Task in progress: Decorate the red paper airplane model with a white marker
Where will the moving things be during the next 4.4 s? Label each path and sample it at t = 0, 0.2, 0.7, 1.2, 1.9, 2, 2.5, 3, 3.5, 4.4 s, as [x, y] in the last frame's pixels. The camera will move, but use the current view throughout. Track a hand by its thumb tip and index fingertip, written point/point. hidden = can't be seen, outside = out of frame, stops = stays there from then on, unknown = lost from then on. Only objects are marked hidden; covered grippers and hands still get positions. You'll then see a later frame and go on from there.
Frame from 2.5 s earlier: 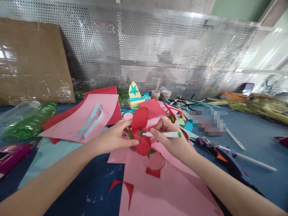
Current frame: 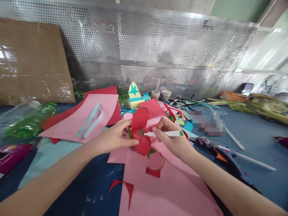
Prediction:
left hand: [141, 141]/[139, 128] [141, 141]/[139, 127] [143, 138]/[141, 127] [141, 134]/[140, 126] stops

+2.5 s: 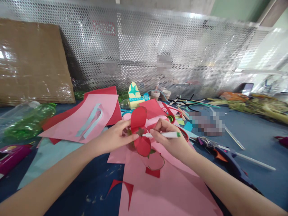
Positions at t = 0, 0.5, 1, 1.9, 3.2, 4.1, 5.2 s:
right hand: [151, 130]/[160, 135] [151, 130]/[159, 135] [152, 129]/[160, 134] [153, 126]/[162, 132] [149, 133]/[158, 137] stops

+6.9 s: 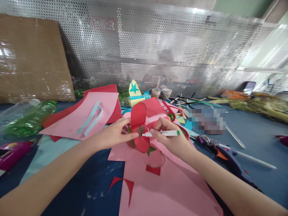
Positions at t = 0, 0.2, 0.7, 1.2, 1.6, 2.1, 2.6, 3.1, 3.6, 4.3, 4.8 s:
white marker with green end: [161, 133] [161, 134] [161, 134] [161, 134] [161, 133] [162, 133] [162, 133] [165, 128] stops
right hand: [151, 131]/[159, 135] [151, 131]/[159, 135] [150, 131]/[159, 136] [151, 130]/[160, 134] [151, 129]/[160, 134] [152, 130]/[160, 134] [151, 130]/[160, 135] [155, 124]/[165, 129] stops

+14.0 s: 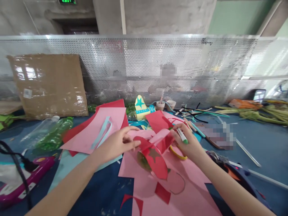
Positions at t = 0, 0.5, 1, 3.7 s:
red and pink paper airplane model: [156, 149] [152, 146] [154, 151] [155, 135]
white marker with green end: [181, 134] [174, 140] [178, 137] [169, 145]
left hand: [141, 141]/[141, 131] [137, 136]/[142, 136] [143, 143]/[145, 132] [149, 141]/[150, 131]
right hand: [171, 130]/[175, 132] [168, 140]/[170, 138] [166, 134]/[169, 134] [162, 140]/[166, 144]

